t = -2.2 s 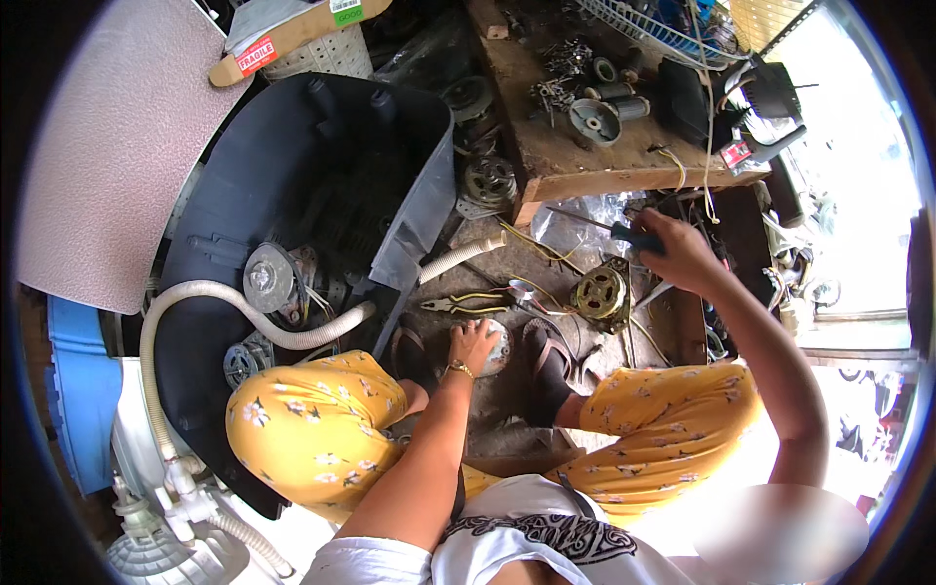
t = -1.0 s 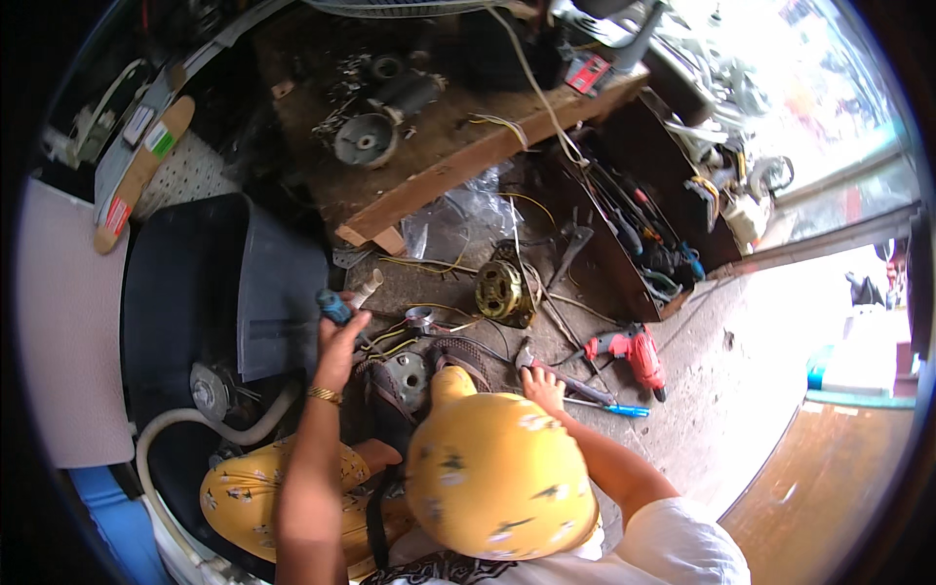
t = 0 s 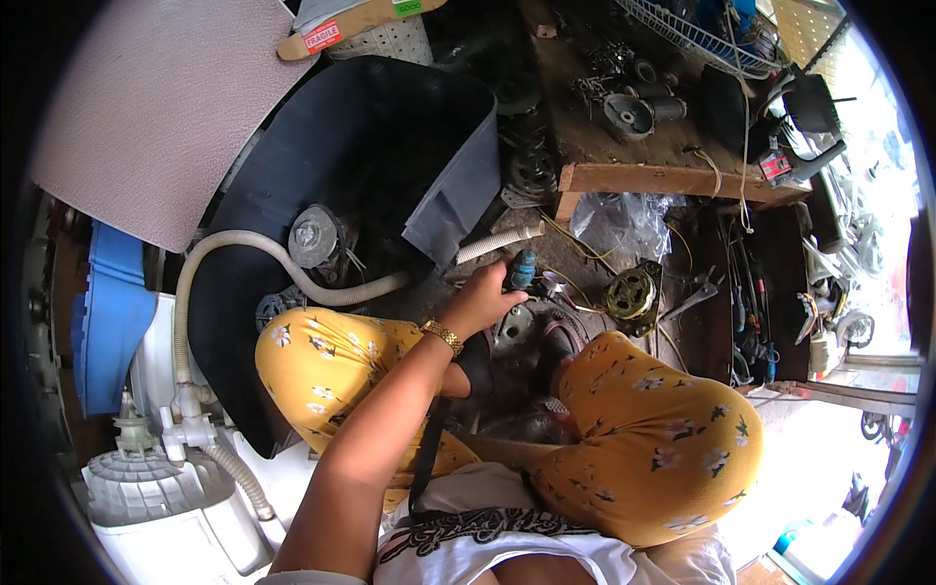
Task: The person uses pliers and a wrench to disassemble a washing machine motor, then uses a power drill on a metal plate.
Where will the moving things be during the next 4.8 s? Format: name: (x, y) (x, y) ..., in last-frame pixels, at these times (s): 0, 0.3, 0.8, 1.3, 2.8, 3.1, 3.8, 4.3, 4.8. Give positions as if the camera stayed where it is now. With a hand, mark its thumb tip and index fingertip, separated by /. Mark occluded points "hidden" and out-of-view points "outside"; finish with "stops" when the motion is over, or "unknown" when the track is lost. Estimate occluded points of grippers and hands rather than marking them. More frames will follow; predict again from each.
blue-handled screwdriver: (519, 275) (519, 284) (545, 290) (545, 283) (581, 294) (578, 290) (574, 290) (562, 279) (564, 284)
dark claw hammer: hidden hidden hidden hidden (767, 248) (692, 278) (685, 302) (716, 341) (732, 355)
left hand: (526, 294)/(519, 263) (524, 300)/(516, 267) (542, 307)/(539, 275) (547, 299)/(549, 267) (568, 312)/(577, 280) (570, 308)/(582, 281) (570, 307)/(575, 274) (566, 299)/(567, 266) (561, 305)/(564, 273)
right hand: (613, 344)/(635, 319) (651, 333)/(663, 316) (653, 340)/(664, 327) (681, 339)/(685, 329) (735, 247)/(718, 250) (682, 280)/(680, 277) (681, 294)/(688, 283) (709, 336)/(714, 323) (733, 365)/(736, 349)

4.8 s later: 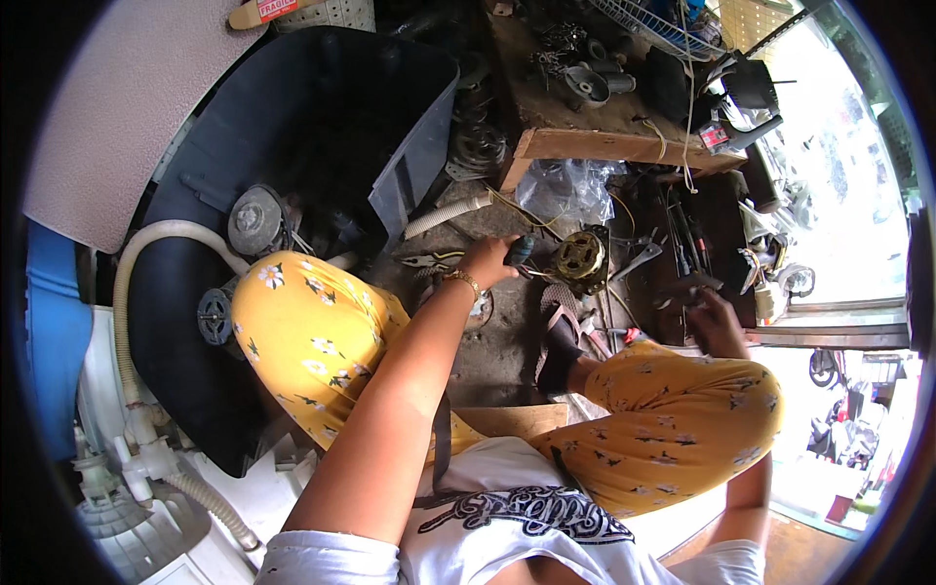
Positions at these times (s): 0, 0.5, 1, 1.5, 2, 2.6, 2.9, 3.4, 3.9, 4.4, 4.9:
blue-handled screwdriver: (518, 253) (525, 260) (527, 262) (543, 292) (539, 283) (525, 268) (525, 268) (529, 267) stops
dark claw hammer: (690, 304) (696, 251) (631, 297) (610, 296) (732, 305) (641, 307) (627, 309) (617, 306) (611, 305) (600, 286) (590, 303)
left hand: (517, 274)/(517, 242) (523, 280)/(526, 249) (526, 280)/(530, 249) (531, 303)/(548, 278) (532, 296)/(544, 269) (523, 285)/(532, 256) (523, 285)/(529, 253) (525, 284)/(533, 255) (524, 287)/(533, 255) (527, 294)/(539, 265) (524, 292)/(533, 264)
right hand: (694, 313)/(693, 298) (697, 236)/(697, 223) (633, 284)/(628, 275) (602, 289)/(604, 276) (692, 283)/(692, 286) (646, 291)/(635, 295) (631, 294)/(623, 302) (620, 292)/(613, 301) (612, 290)/(606, 297) (602, 280)/(604, 280) (609, 298)/(612, 291)

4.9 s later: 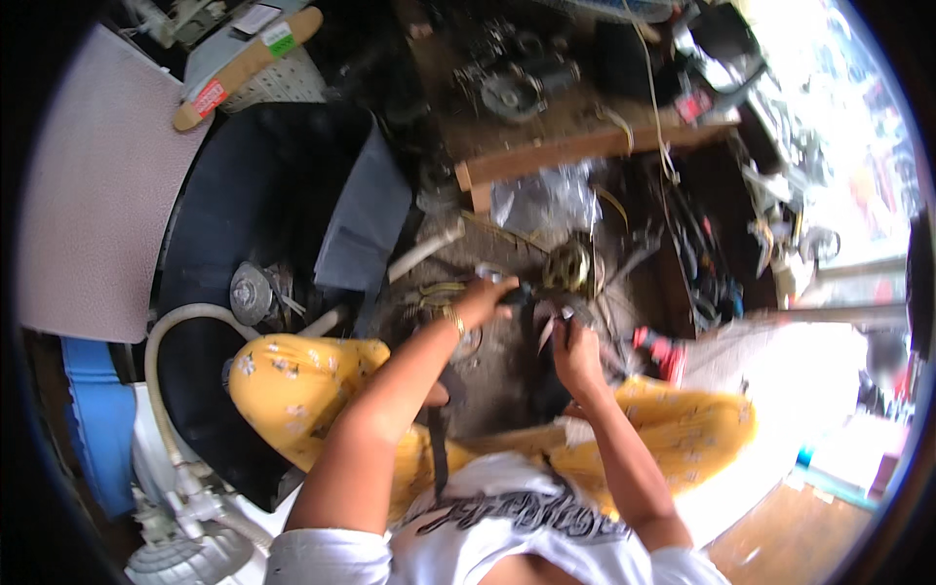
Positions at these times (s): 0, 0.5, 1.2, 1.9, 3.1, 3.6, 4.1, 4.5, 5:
blue-handled screwdriver: (515, 295) (514, 288) (509, 287) (509, 289) (493, 279) (496, 281) (499, 286) stops
dark claw hammer: (566, 328) (637, 321) (608, 319) (598, 318) (633, 304) (612, 307) (596, 300) (582, 292) (808, 262)
left hand: (510, 316)/(516, 286) (511, 309)/(517, 274) (508, 308)/(513, 273) (506, 309)/(510, 275) (499, 297)/(496, 267) (500, 301)/(497, 270) (502, 304)/(501, 275) stops
right hand: (585, 320)/(590, 311) (643, 303)/(633, 314) (614, 306)/(605, 318) (597, 307)/(589, 316) (640, 283)/(630, 297) (615, 292)/(607, 304) (597, 286)/(589, 298) (573, 283)/(571, 290) (736, 257)/(733, 234)

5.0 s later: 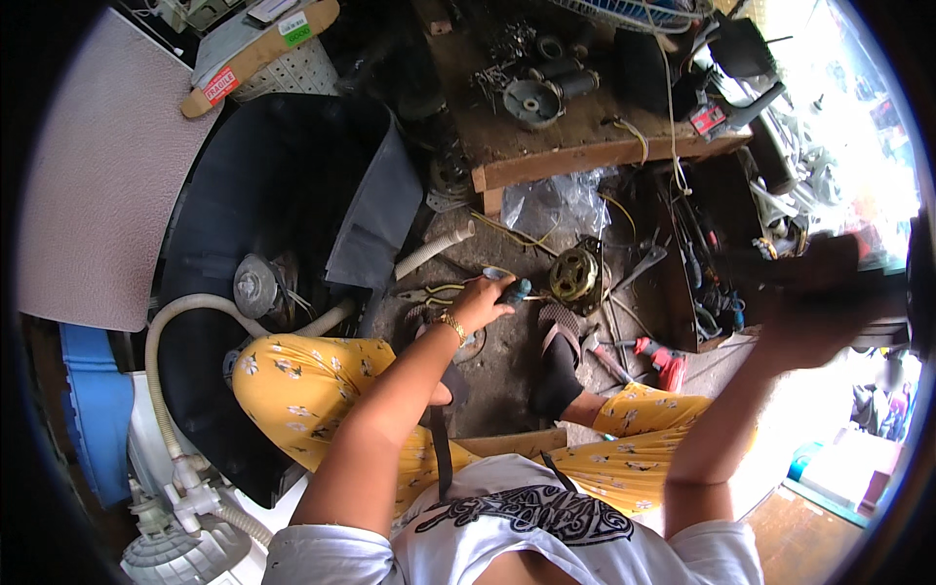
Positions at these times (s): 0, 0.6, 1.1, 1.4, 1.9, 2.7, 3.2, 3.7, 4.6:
blue-handled screwdriver: (513, 292) (504, 286) (509, 285) (520, 286) (521, 281) (510, 282) (528, 288) (533, 288) (505, 275)
dark claw hammer: (819, 285) (646, 308) (621, 305) (601, 296) (836, 252) (632, 299) (588, 293) (657, 287) (630, 304)
right hand: (750, 276)/(749, 253) (650, 293)/(641, 306) (622, 293)/(613, 302) (599, 283)/(596, 292) (785, 231)/(767, 221) (634, 290)/(625, 298) (584, 291)/(588, 293) (688, 292)/(682, 286) (631, 293)/(623, 303)

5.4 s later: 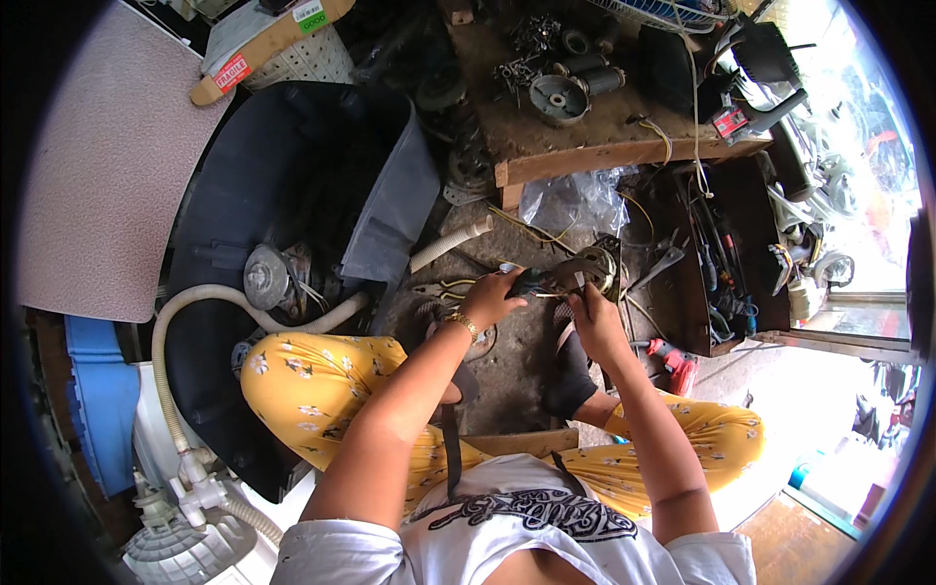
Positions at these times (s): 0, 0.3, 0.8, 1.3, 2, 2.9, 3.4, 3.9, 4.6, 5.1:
blue-handled screwdriver: (522, 284) (517, 287) (496, 287) (518, 282) (533, 279) stops
round metal plate with holes: (481, 339) (481, 339) (481, 339) (481, 339) hidden (463, 328) (406, 366) (400, 364) (458, 435) (453, 441)
dark claw hammer: (582, 292) (860, 252) (629, 288) (618, 322) (548, 360) (541, 355) (542, 359) stops
yellow-and-black pliers: (446, 288) (446, 288) (446, 288) (446, 288) (446, 288) (446, 288) (446, 288) (496, 272) (541, 355) (542, 359)
left hand: (523, 304)/(522, 278) (516, 305)/(514, 278) (506, 307)/(500, 280) (521, 298)/(521, 268) (502, 325)/(481, 287) (447, 339)/(437, 314) (380, 379)/(386, 362) (368, 382)/(372, 353) (423, 449)/(442, 366) (412, 460)/(442, 368)
right hand: (577, 294)/(584, 296) (849, 221)/(847, 190) (619, 283)/(614, 289) (613, 316)/(610, 321) (544, 364)/(542, 351) (528, 336)/(533, 330) (471, 299)/(471, 292) (514, 337)/(497, 319) (582, 386)/(546, 348) (598, 379)/(567, 334)

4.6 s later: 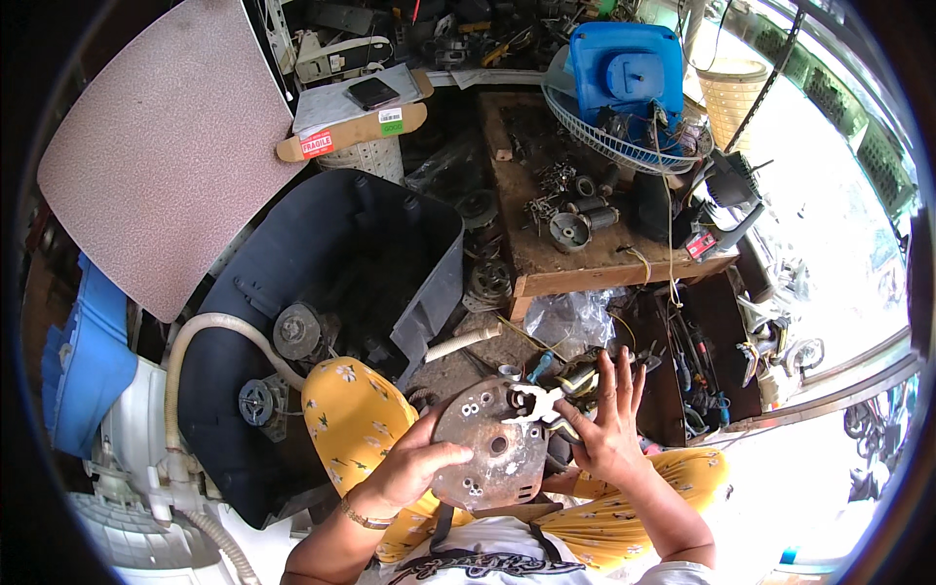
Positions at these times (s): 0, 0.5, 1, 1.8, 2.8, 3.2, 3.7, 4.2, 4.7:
blue-handled screwdriver: (541, 367) (541, 367) (541, 367) (541, 367) (541, 367) (529, 375) (531, 387) (486, 409) (477, 413)
round metal plate with holes: (493, 443) (487, 449) (484, 447) (488, 426) (453, 385) (453, 399) (466, 405) (451, 395) (453, 395)
yellow-and-black pliers: (553, 401) (552, 407) (547, 412) (526, 427) (549, 425) (500, 412) stops
left hand: (466, 450)/(483, 398) (454, 460)/(482, 400) (460, 454)/(487, 400) (494, 456)/(477, 391) (440, 387)/(439, 355) (450, 392)/(445, 375) (467, 418)/(465, 397) (459, 405)/(456, 387) (465, 407)/(465, 387)
right hand: (579, 438)/(556, 400) (591, 435)/(570, 394) (579, 442)/(558, 416) (531, 478)/(531, 429) (549, 458)/(545, 424) (520, 395)/(520, 382) (546, 410)/(539, 391) (499, 438)/(502, 417) (480, 430)/(486, 418)

